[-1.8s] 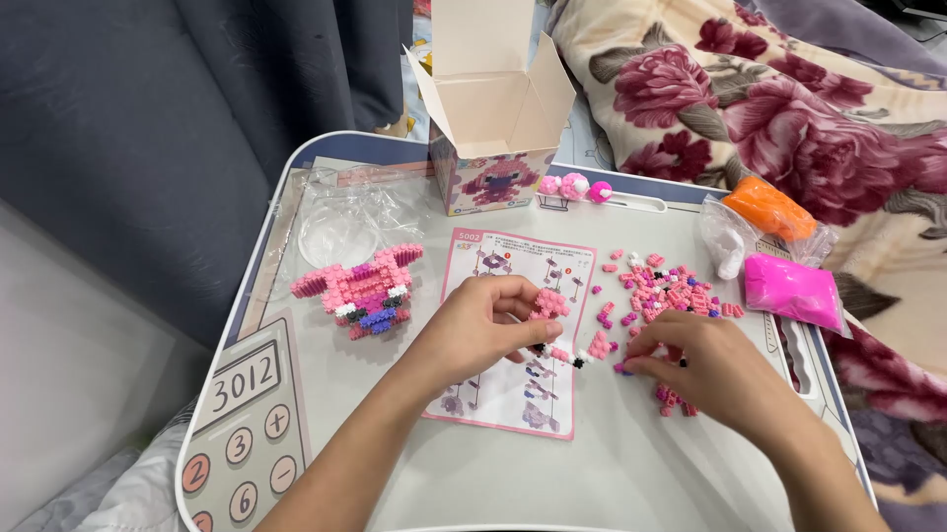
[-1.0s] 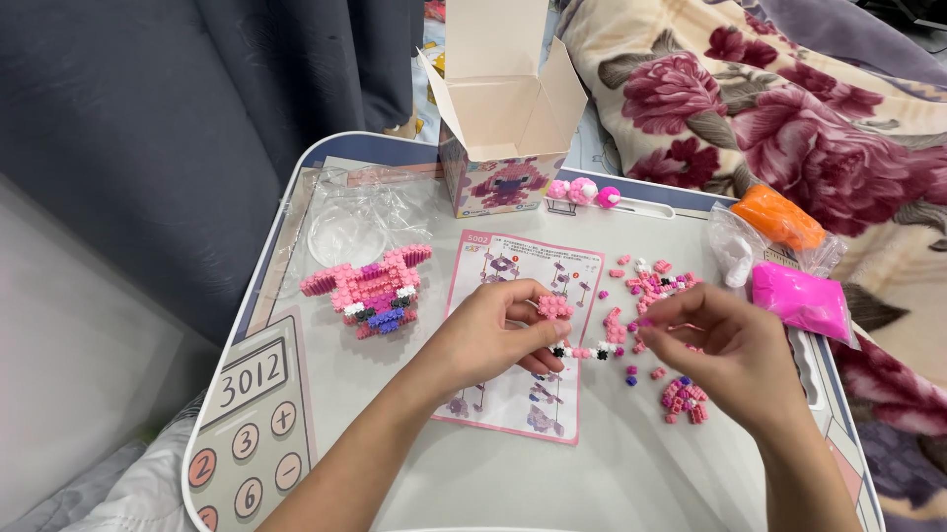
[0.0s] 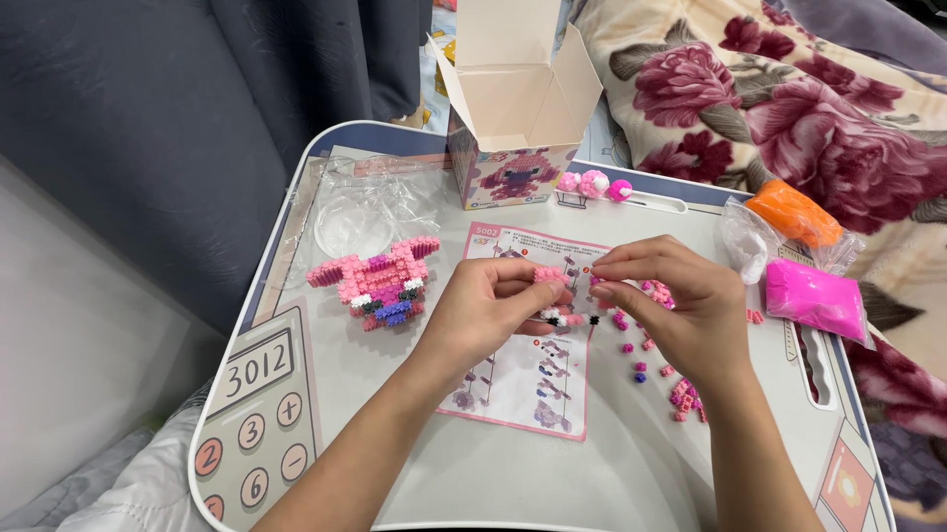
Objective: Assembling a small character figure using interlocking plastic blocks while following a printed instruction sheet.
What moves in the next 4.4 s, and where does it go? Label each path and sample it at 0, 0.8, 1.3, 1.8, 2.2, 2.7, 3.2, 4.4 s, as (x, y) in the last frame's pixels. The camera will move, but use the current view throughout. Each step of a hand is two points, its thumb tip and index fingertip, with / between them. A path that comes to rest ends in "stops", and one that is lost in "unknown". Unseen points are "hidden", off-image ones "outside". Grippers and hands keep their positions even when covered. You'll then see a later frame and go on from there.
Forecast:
pink block frame with black and white pieces: (562, 296) (574, 295) (573, 293) (571, 293) (570, 293) (569, 294) (570, 297) (582, 291)
left hand: (562, 288)/(569, 284) (572, 294)/(574, 288) (569, 299)/(574, 290) (568, 298)/(569, 290) (568, 297)/(570, 291) (567, 301)/(572, 293) (566, 299)/(576, 291) (587, 298)/(593, 293)
right hand: (590, 292)/(593, 276) (589, 296)/(594, 277) (587, 298)/(591, 277) (587, 300)/(592, 280) (585, 301)/(592, 280) (583, 299)/(590, 280) (582, 303)/(589, 286) (631, 297)/(627, 266)

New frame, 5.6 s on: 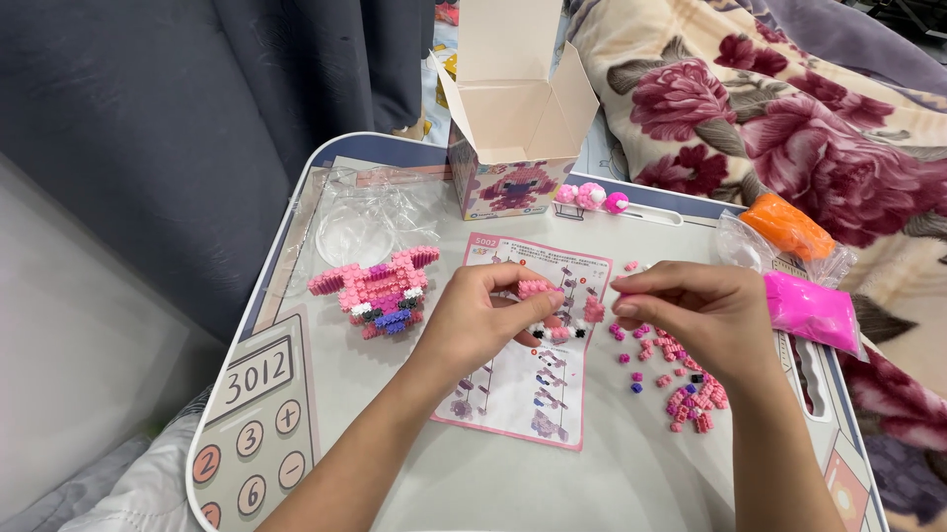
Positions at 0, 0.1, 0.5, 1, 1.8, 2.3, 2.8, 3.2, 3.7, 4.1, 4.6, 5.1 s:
pink block frame with black and white pieces: (559, 309) (558, 309) (559, 312) (560, 316) (557, 316) (556, 315) (557, 316) (556, 315) (559, 308) (558, 313) (546, 288) (544, 287)
small magenta block: (617, 297) (606, 299) (600, 293) (579, 299) (576, 297) (575, 296) (573, 297) (572, 298) (574, 299) (573, 302) hidden hidden
left hand: (562, 294)/(562, 305) (563, 292)/(566, 303) (563, 296)/(571, 312) (567, 302)/(574, 299) (564, 303)/(572, 299) (565, 303)/(571, 296) (563, 305)/(570, 298) (566, 311)/(575, 302) (574, 306)/(571, 295) (571, 307)/(568, 307) (556, 279)/(553, 282) (552, 277)/(549, 283)
right hand: (621, 309)/(620, 286) (615, 310)/(609, 288) (610, 307)/(603, 284) (585, 310)/(583, 293) (579, 308)/(576, 291) (579, 307)/(576, 288) (577, 308)/(574, 293) (575, 310)/(573, 292) (578, 317)/(580, 302) (586, 326)/(579, 307) (665, 331)/(657, 324) (687, 368)/(678, 366)

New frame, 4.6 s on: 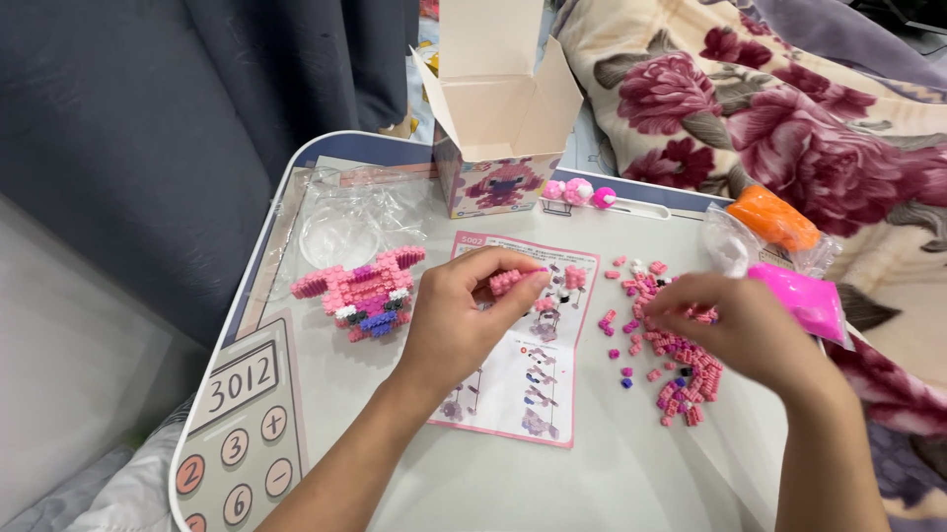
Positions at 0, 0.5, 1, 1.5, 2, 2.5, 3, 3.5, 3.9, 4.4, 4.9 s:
pink block frame with black and white pieces: (533, 287) (532, 286) (538, 290) (534, 291) (541, 317) (541, 308) (548, 321) stops
small pink block: hidden hidden hidden hidden (654, 300) (610, 280) (576, 298) stops
left hand: (542, 278)/(540, 281) (539, 276)/(536, 282) (546, 280)/(541, 288) (544, 278)/(538, 288) (553, 304)/(555, 306) (553, 306)/(556, 295) (563, 319)/(569, 302) stops
right hand: (655, 326)/(646, 319) (677, 362)/(668, 361) (664, 356)/(663, 354) (667, 350)/(666, 343) (667, 305)/(660, 293) (614, 281)/(609, 272) (580, 300)/(572, 292) (577, 305)/(576, 286) (580, 301)/(574, 287) (581, 302)/(576, 289) (573, 307)/(571, 295)

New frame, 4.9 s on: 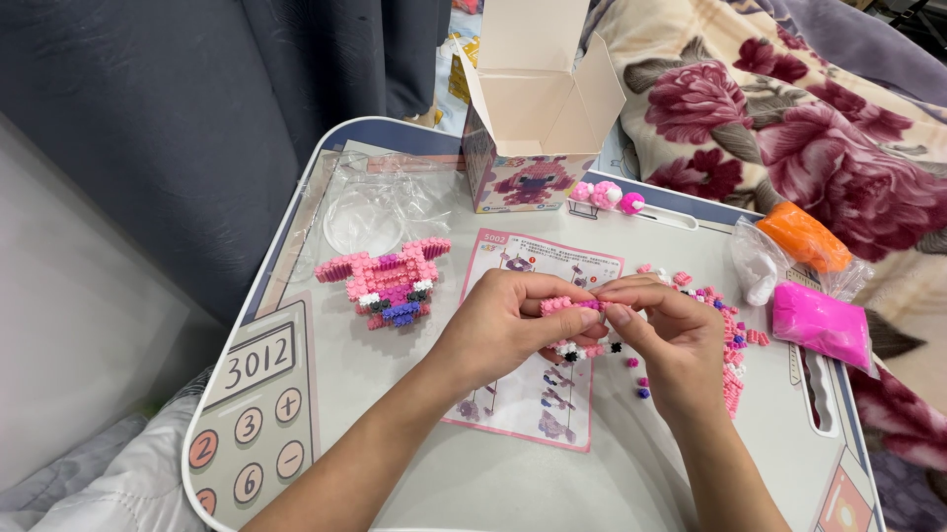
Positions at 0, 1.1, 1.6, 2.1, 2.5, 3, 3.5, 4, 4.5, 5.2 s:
pink block frame with black and white pieces: (579, 327) (578, 327) (576, 327) (575, 329) (574, 324) (577, 281) (594, 296) (589, 312) (603, 346) (599, 340)
small magenta block: (595, 304) (594, 306) (592, 306) (591, 308) (591, 306) hidden hidden hidden (616, 326) (610, 322)
left hand: (595, 322)/(602, 308) (594, 324)/(604, 306) (591, 325)/(601, 308) (592, 326)/(601, 312) (597, 325)/(605, 311) (610, 279)/(597, 261) (618, 294)/(610, 277) (607, 297)/(599, 294) (616, 338)/(615, 322) (612, 341)/(611, 321)
right hand: (604, 312)/(602, 300) (603, 313)/(599, 301) (599, 313)/(599, 301) (599, 316)/(600, 303) (599, 315)/(597, 301) (600, 298)/(608, 243) (613, 316)/(624, 270) (678, 359)/(665, 340) (673, 371)/(664, 357) (680, 350)/(674, 345)

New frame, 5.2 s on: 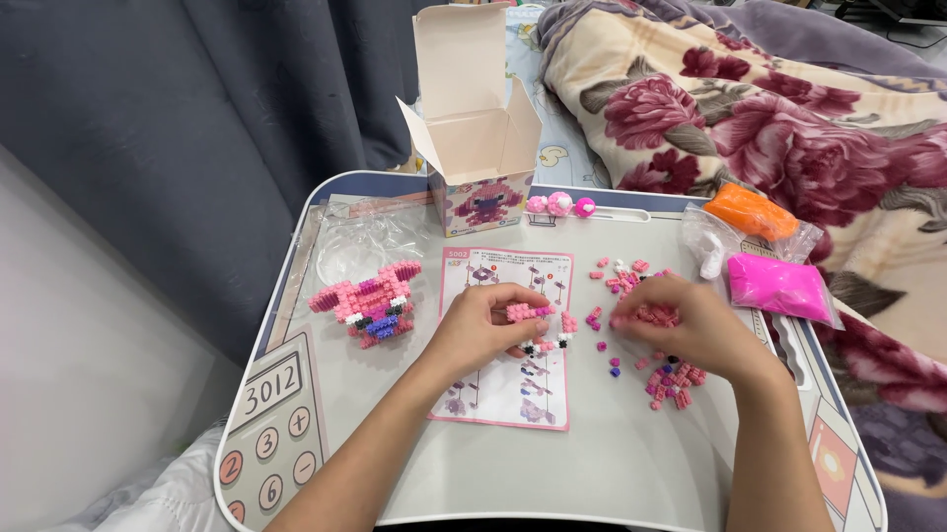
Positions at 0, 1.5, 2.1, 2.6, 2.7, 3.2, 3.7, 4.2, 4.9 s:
pink block frame with black and white pieces: (540, 327) (537, 334) (539, 334) (537, 335) (535, 332) (529, 308) (537, 316) stops
small pink block: (617, 322) (558, 311) (561, 314) (560, 317) (557, 315) hidden hidden hidden hidden
left hand: (548, 325)/(550, 310) (557, 325)/(563, 314) (554, 328)/(561, 314) (548, 331)/(556, 317) (548, 330)/(555, 314) (547, 298)/(540, 289) (544, 296)/(541, 296) stops
right hand: (620, 327)/(617, 324) (572, 315)/(565, 301) (569, 318)/(561, 303) (569, 321)/(562, 306) (566, 319)/(559, 304) (555, 312)/(550, 294) (558, 315)/(556, 303) (563, 306)/(556, 299) (565, 304)/(555, 302)

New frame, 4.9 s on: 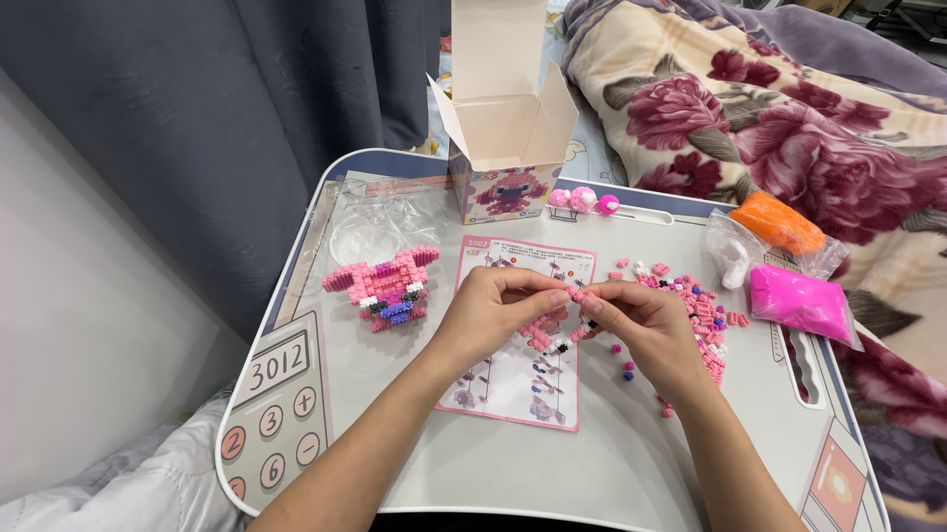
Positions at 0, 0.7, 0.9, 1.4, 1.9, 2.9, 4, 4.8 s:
pink block frame with black and white pieces: (558, 321) (554, 324) (553, 324) (554, 324) (558, 315) (552, 312) (558, 296) (564, 321)
small magenta block: hidden hidden hidden hidden hidden hidden (576, 288) (580, 315)
left hand: (564, 299)/(570, 288) (559, 305)/(566, 293) (561, 303)/(567, 293) (559, 298)/(571, 293) (556, 292)/(558, 280) (556, 297)/(564, 281) (578, 321)/(576, 296) (577, 361)/(583, 324)
right hand: (587, 304)/(576, 301) (583, 310)/(573, 300) (580, 310)/(573, 301) (575, 309)/(565, 303) (595, 287)/(578, 298) (576, 311)/(575, 308) (594, 303)/(590, 302) (603, 330)/(593, 316)

